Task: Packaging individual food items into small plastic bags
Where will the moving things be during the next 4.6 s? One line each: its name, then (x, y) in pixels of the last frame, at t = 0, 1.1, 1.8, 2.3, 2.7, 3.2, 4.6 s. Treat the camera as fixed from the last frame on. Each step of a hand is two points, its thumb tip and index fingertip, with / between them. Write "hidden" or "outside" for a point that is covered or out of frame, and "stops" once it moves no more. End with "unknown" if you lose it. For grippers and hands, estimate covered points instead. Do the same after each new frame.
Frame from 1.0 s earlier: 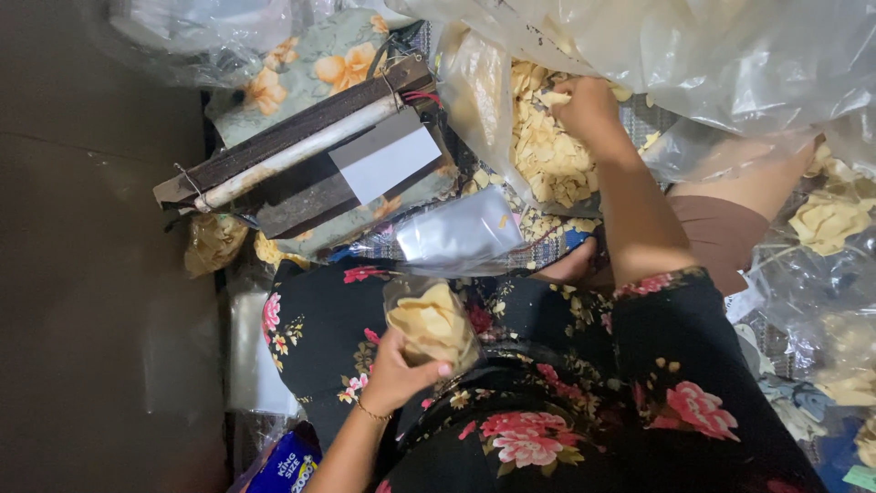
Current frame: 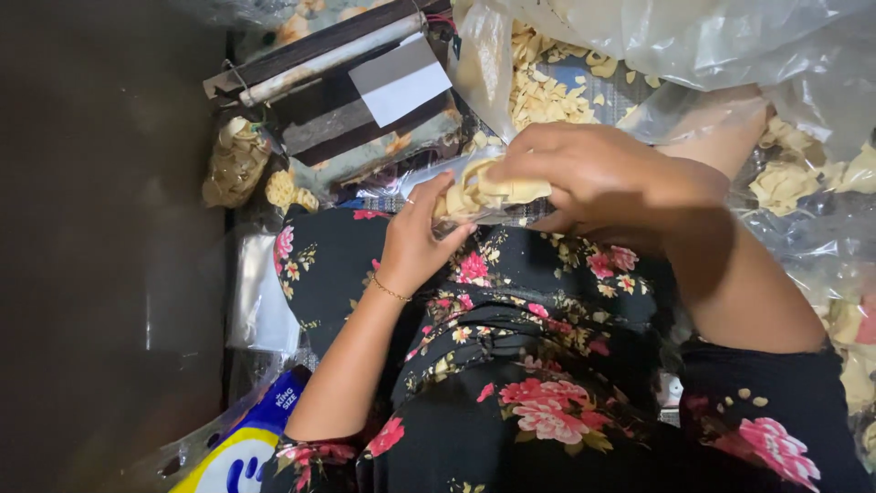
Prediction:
small clear plastic bag of chips: (472, 200) (484, 240) (435, 312) (440, 276) (452, 284) (444, 309) (436, 273)
handful of pale yellow chips: (512, 186) (499, 228) hidden hidden hidden hidden hidden
left hand: (471, 230)/(451, 175) (495, 270)/(480, 213) (448, 325)/(434, 271) (450, 263)/(439, 221) (458, 264)/(453, 220) (448, 278)/(450, 250) (385, 244)/(384, 249)
right hand: (546, 187)/(499, 182) (499, 211)/(476, 175) (445, 278)/(433, 277) (437, 214)/(439, 209) (461, 243)/(458, 234) (458, 281)/(459, 278) (485, 225)/(490, 220)

